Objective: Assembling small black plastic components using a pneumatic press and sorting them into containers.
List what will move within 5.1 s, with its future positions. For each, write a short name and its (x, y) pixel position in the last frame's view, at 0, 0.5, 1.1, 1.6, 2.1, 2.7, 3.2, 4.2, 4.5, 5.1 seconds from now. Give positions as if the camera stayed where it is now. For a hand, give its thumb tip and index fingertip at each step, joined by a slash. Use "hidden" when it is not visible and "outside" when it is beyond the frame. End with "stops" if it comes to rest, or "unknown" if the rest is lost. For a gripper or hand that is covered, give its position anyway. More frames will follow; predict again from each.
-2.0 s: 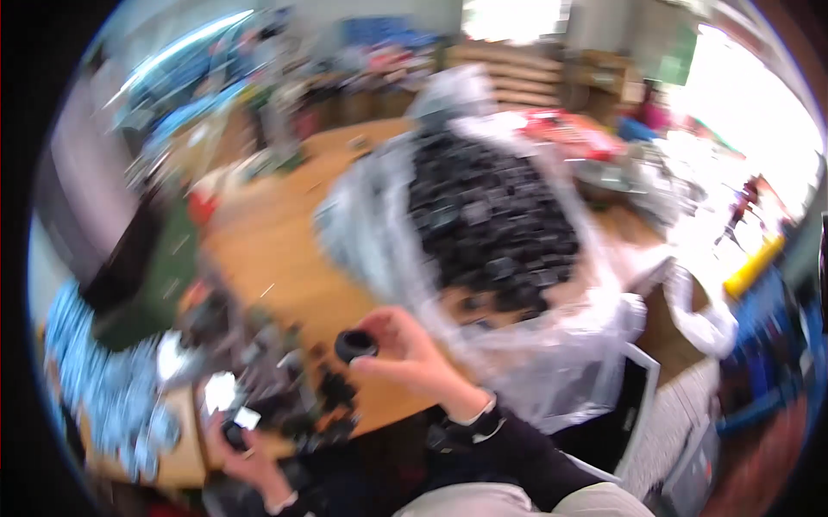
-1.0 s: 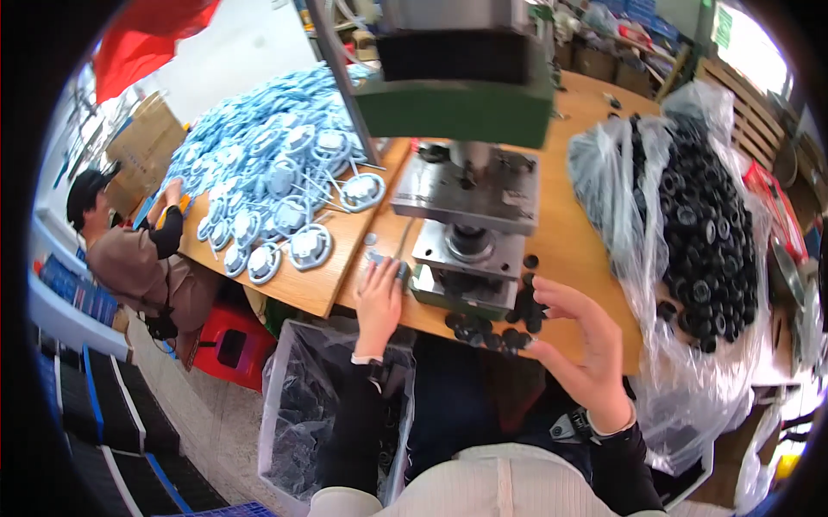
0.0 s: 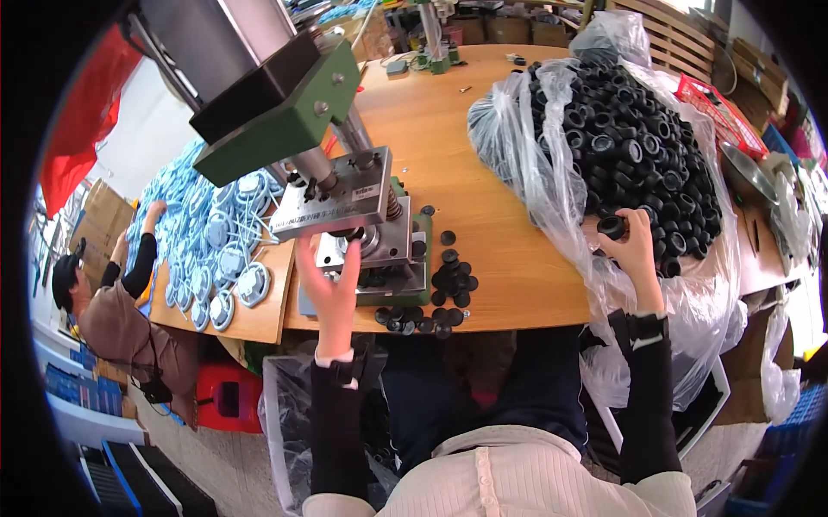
black plastic cap: (347, 234) (335, 267) hidden hidden hidden hidden hidden hidden hidden hidden
black plastic cap: (612, 227) (440, 244) (390, 234) (357, 247) (336, 235) (337, 372) hidden hidden hidden hidden
black plastic cap: hidden hidden hidden (612, 213) (602, 209) (366, 235) (356, 238) (363, 219) (349, 234) hidden
black plastic cap: hidden hidden hidden hidden hidden hidden hidden hidden (573, 224) (366, 235)
left hand: (352, 246)/(321, 226) (366, 263)/(339, 250) (337, 336)/(317, 321) (322, 293)/(316, 277) (357, 214)/(340, 206) (348, 362)/(328, 357) (333, 292)/(324, 276) (385, 205)/(364, 196) (371, 230)/(351, 226) (352, 390)/(328, 395)
right hand: (606, 239)/(619, 216) (432, 269)/(439, 221) (368, 256)/(370, 217) (609, 223)/(614, 202) (589, 226)/(600, 191) (366, 255)/(371, 219) (419, 280)/(428, 219) (604, 200)/(610, 178) (575, 208)/(562, 187) (374, 247)/(374, 210)

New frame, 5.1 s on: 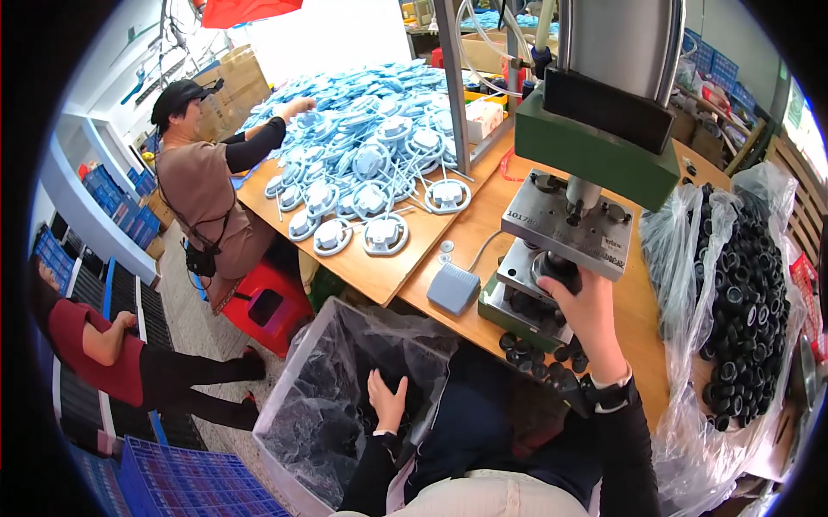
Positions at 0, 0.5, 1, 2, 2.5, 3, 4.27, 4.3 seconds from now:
black plastic cap: (556, 271) (550, 275) (550, 275) (422, 365) hidden hidden hidden hidden
black plastic cap: hidden hidden (674, 390) (552, 279) (539, 260) (497, 253) (388, 389) (385, 393)
black plastic cap: hidden hidden hidden (698, 400) (698, 400) (689, 395) (558, 269) (556, 268)
left hand: (406, 377)/(379, 368) (470, 288)/(468, 268) (497, 286)/(488, 252) (432, 365)/(414, 350) (442, 320)/(435, 299) (455, 284)/(459, 264) (408, 384)/(387, 372) (401, 390)/(377, 379)
right hand: (546, 282)/(565, 251) (582, 330)/(619, 290) (678, 398)/(687, 383) (550, 308)/(578, 267) (539, 282)/(559, 255) (685, 393)/(700, 388) (545, 280)/(561, 255) (541, 277)/(557, 253)

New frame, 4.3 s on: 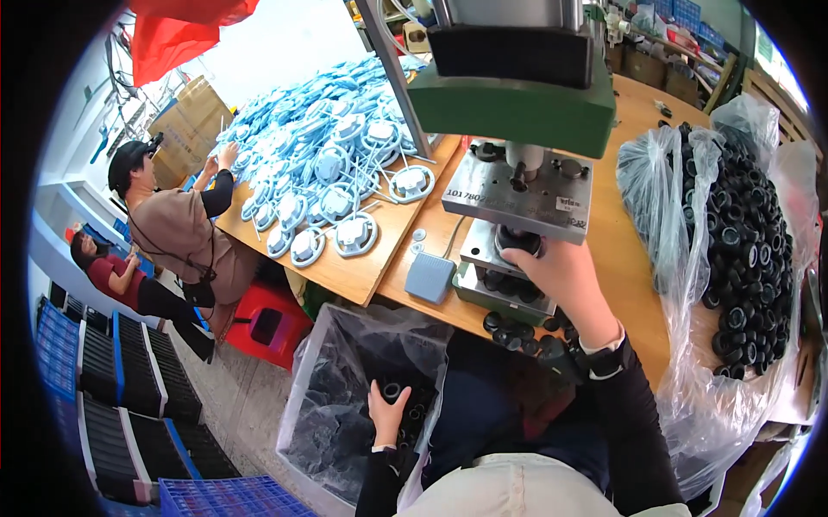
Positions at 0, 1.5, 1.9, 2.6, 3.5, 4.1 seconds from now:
black plastic cap: (519, 240) (522, 233) (457, 322) hidden hidden hidden
black plastic cap: hidden (719, 334) (553, 260) (530, 236) (524, 211) (441, 332)
black plastic cap: hidden hidden hidden hidden (735, 329) (666, 317)
left hand: (406, 384)/(382, 377) (535, 223)/(513, 208) (475, 314)/(452, 293) (441, 290)/(437, 269) (555, 216)/(537, 198) (461, 322)/(440, 305)
right hand: (514, 251)/(527, 223) (712, 334)/(715, 318) (542, 280)/(565, 236) (522, 247)/(538, 211) (733, 336)/(752, 320) (700, 317)/(675, 306)

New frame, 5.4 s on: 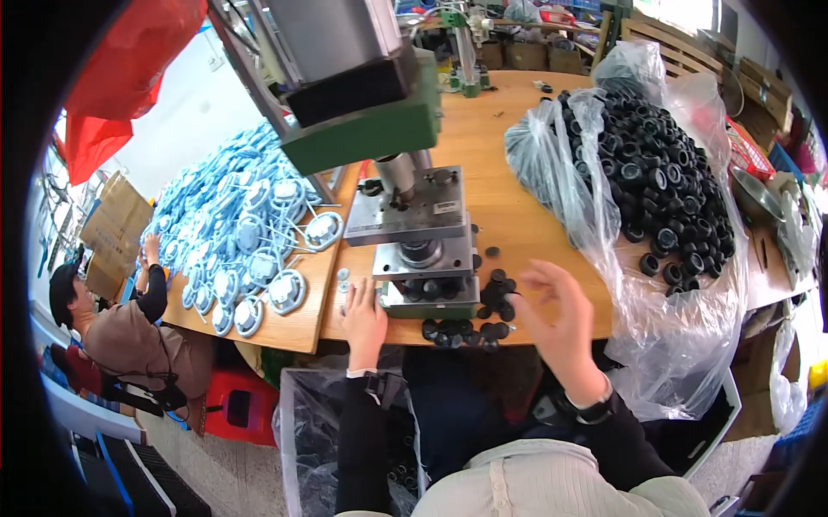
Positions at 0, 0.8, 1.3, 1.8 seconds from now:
black plastic cap: (417, 247) (396, 241) (396, 299) hidden
black plastic cap: hidden (658, 241) (517, 254) (420, 242)
left hand: (377, 298)/(369, 281) (422, 231)/(406, 225) (415, 294)/(381, 284) (382, 436)/(359, 439)
right hand: (517, 294)/(534, 264) (649, 255)/(656, 232) (516, 277)/(520, 225) (418, 253)/(422, 223)

